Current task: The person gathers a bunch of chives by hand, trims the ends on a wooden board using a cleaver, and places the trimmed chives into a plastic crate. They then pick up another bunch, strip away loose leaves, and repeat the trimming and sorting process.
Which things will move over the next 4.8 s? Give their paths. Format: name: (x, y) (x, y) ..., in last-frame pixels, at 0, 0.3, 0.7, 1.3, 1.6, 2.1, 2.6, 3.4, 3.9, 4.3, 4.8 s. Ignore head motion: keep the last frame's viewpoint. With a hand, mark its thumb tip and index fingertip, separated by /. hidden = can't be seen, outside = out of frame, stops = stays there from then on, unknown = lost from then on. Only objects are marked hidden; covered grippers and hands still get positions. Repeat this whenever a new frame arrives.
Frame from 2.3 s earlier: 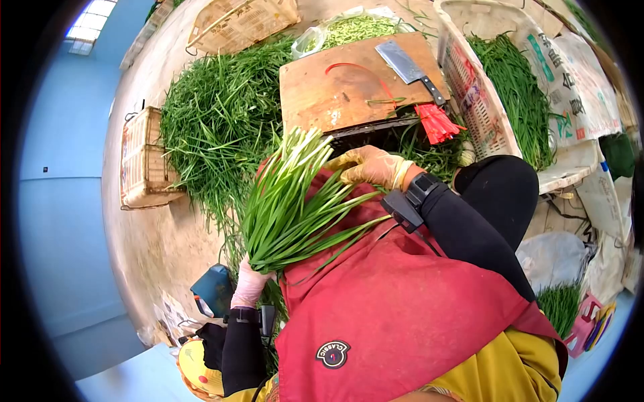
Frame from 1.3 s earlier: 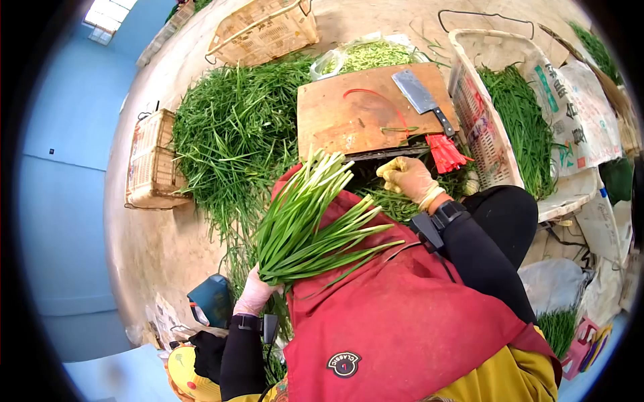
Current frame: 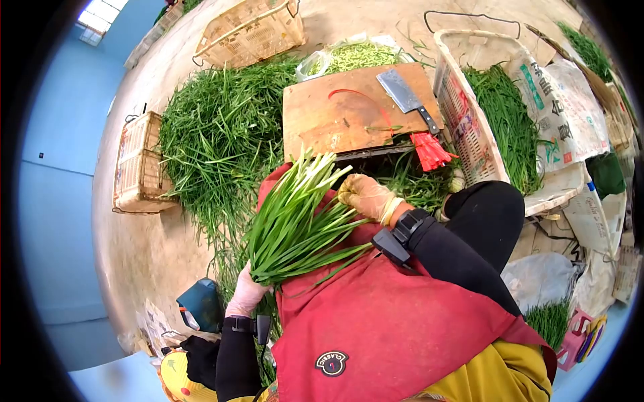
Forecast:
bunch of green chives: (294, 224) (297, 223) (294, 226) (292, 221) (293, 225) (298, 231) (295, 235) (296, 235) (297, 239) stops
left hand: (275, 273)/(271, 261) (277, 274)/(272, 259) (275, 273)/(271, 260) (273, 277)/(271, 263) (265, 275)/(262, 257) (240, 254)/(247, 219) (234, 261)/(242, 225) (234, 268)/(242, 232) (233, 266)/(242, 230) (231, 270)/(238, 234) (232, 272)/(238, 236)
right hand: (341, 197)/(341, 197) (357, 176)/(352, 178) (406, 187)/(407, 183) (339, 172)/(333, 167) (390, 182)/(385, 186) (375, 184)/(355, 156) (390, 178)/(390, 174) (349, 192)/(346, 190) (334, 185)/(341, 192) (401, 186)/(399, 183) (375, 173)/(380, 173)

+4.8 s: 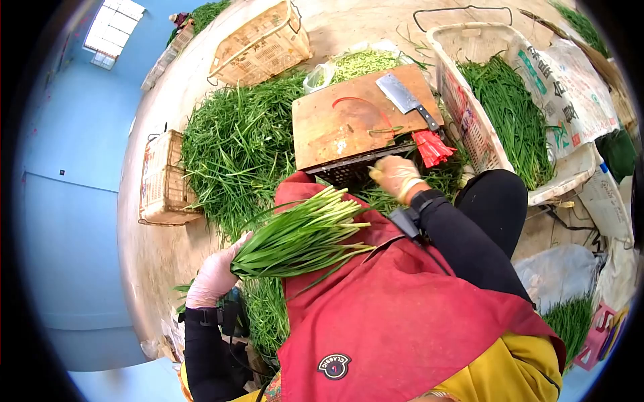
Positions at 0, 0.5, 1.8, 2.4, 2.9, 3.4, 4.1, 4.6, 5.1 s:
bunch of green chives: (299, 237) (263, 187) (313, 243) (302, 245) (331, 235) (344, 219) (366, 191) (378, 178) (411, 169)
left hand: (242, 265)/(247, 232) (209, 187)/(226, 166) (247, 298)/(252, 280) (267, 212)/(277, 180) (312, 222)/(346, 221) unknown
right hand: (373, 172)/(379, 171) (388, 172)/(388, 186) (344, 172)/(327, 176) (316, 183)/(305, 171) (382, 123)/(344, 130) (402, 137)/(381, 142) (436, 100)/(425, 86) (378, 126)/(375, 105) (463, 80)/(465, 67)

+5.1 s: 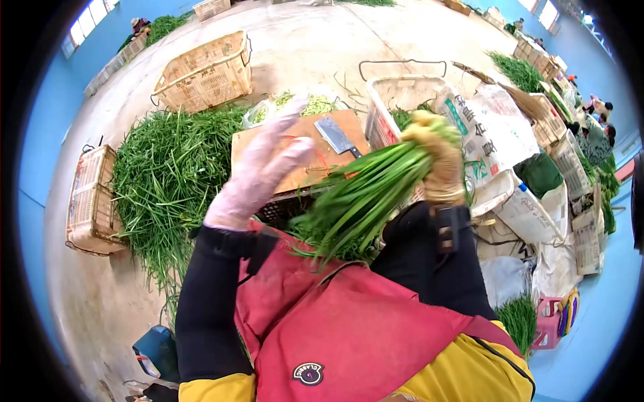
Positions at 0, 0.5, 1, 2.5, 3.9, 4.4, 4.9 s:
bunch of green chives: (370, 191) (410, 151) (398, 156) (407, 175) (317, 128) (250, 148) (185, 171)
left hand: (303, 142)/(301, 99) (206, 177)/(204, 157) (256, 176)/(265, 155) (318, 178)/(309, 188) (340, 163)/(312, 124) (262, 137)/(249, 122) (153, 153)/(145, 142)
right hand: (417, 125)/(418, 115) (506, 122)/(504, 105) (508, 126)/(504, 105) (514, 149)/(515, 129) (294, 95)/(304, 77) (295, 76)/(295, 67) (314, 162)/(313, 162)

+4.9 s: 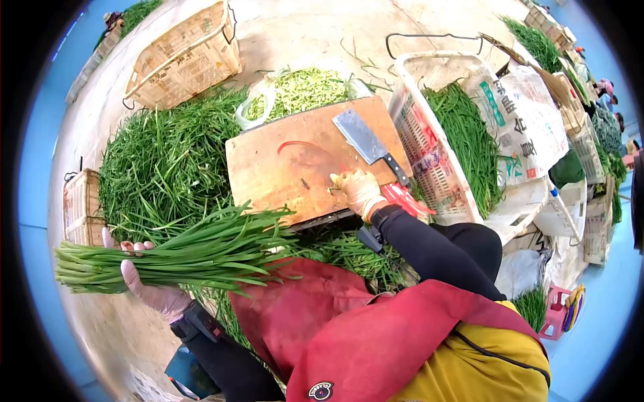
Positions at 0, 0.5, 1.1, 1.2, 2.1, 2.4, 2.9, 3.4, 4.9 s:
bunch of green chives: (176, 259) (147, 183) (296, 163) (300, 162) (323, 160) stops
red tie strip: (312, 146) (312, 146) (335, 176) (336, 177) (332, 182) stops
left hand: (125, 260)/(109, 233) (158, 166)/(130, 132) (326, 176)/(318, 124) (333, 178)/(317, 125) (331, 182)/(323, 134) stops
right hand: (340, 180)/(338, 177) (349, 179)/(346, 162) (337, 185)/(339, 180) (337, 185)/(339, 179) (491, 173)/(492, 165) (475, 211)/(485, 201) (472, 206)/(482, 198) (456, 205)/(462, 209) (455, 207)/(458, 211)

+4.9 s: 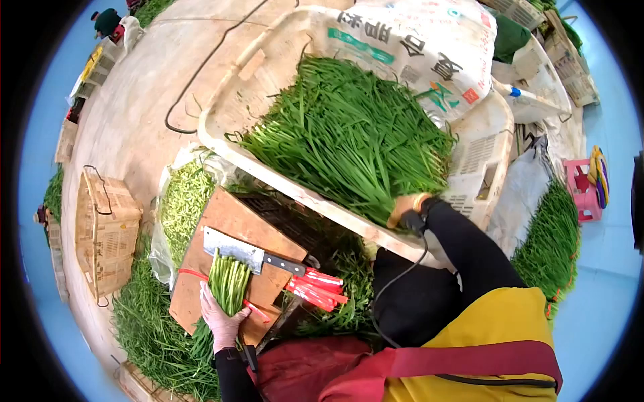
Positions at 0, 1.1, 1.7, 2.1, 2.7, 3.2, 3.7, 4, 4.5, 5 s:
bunch of green chives: (223, 299) (225, 298) (226, 296) (226, 294) (225, 293) (217, 313) stops
bunch of green chives: (377, 176) (368, 168) (363, 167) (363, 165) (433, 138) (450, 154) (464, 129) (479, 140) (417, 277) (367, 379)
right hand: (392, 224)/(402, 218) (374, 218)/(389, 207) (374, 223)/(389, 217) (385, 212)/(387, 195) (443, 191)/(415, 186) (471, 200)/(421, 189) (490, 243)/(467, 200) (498, 274)/(484, 236) (494, 351)/(474, 312) (481, 385)/(458, 363)

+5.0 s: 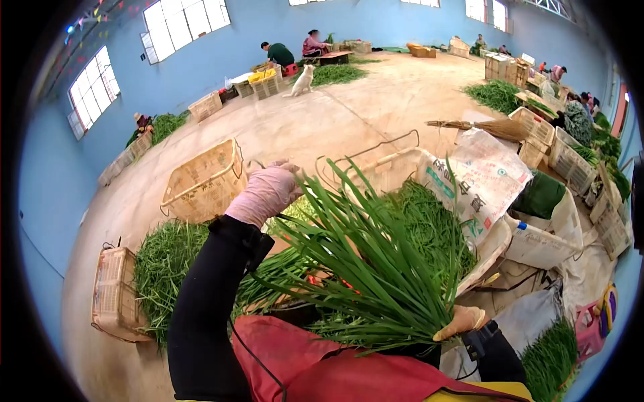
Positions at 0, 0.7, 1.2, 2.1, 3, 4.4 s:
bunch of green chives: (377, 271) (360, 293) (362, 301) (403, 257) (388, 255) (305, 310)
single chive stalk: hidden hidden (252, 210) (263, 355) hidden hidden
left hand: (297, 188)/(298, 178) (333, 241)/(339, 240) (215, 210)/(220, 201) (222, 365)/(226, 361) (169, 345)/(168, 332) (274, 324)/(316, 299)
right hand: (435, 337)/(423, 314) (425, 350)/(413, 328) (429, 352)/(414, 326) (435, 328)/(426, 306) (425, 330)/(415, 308) (373, 361)/(376, 336)

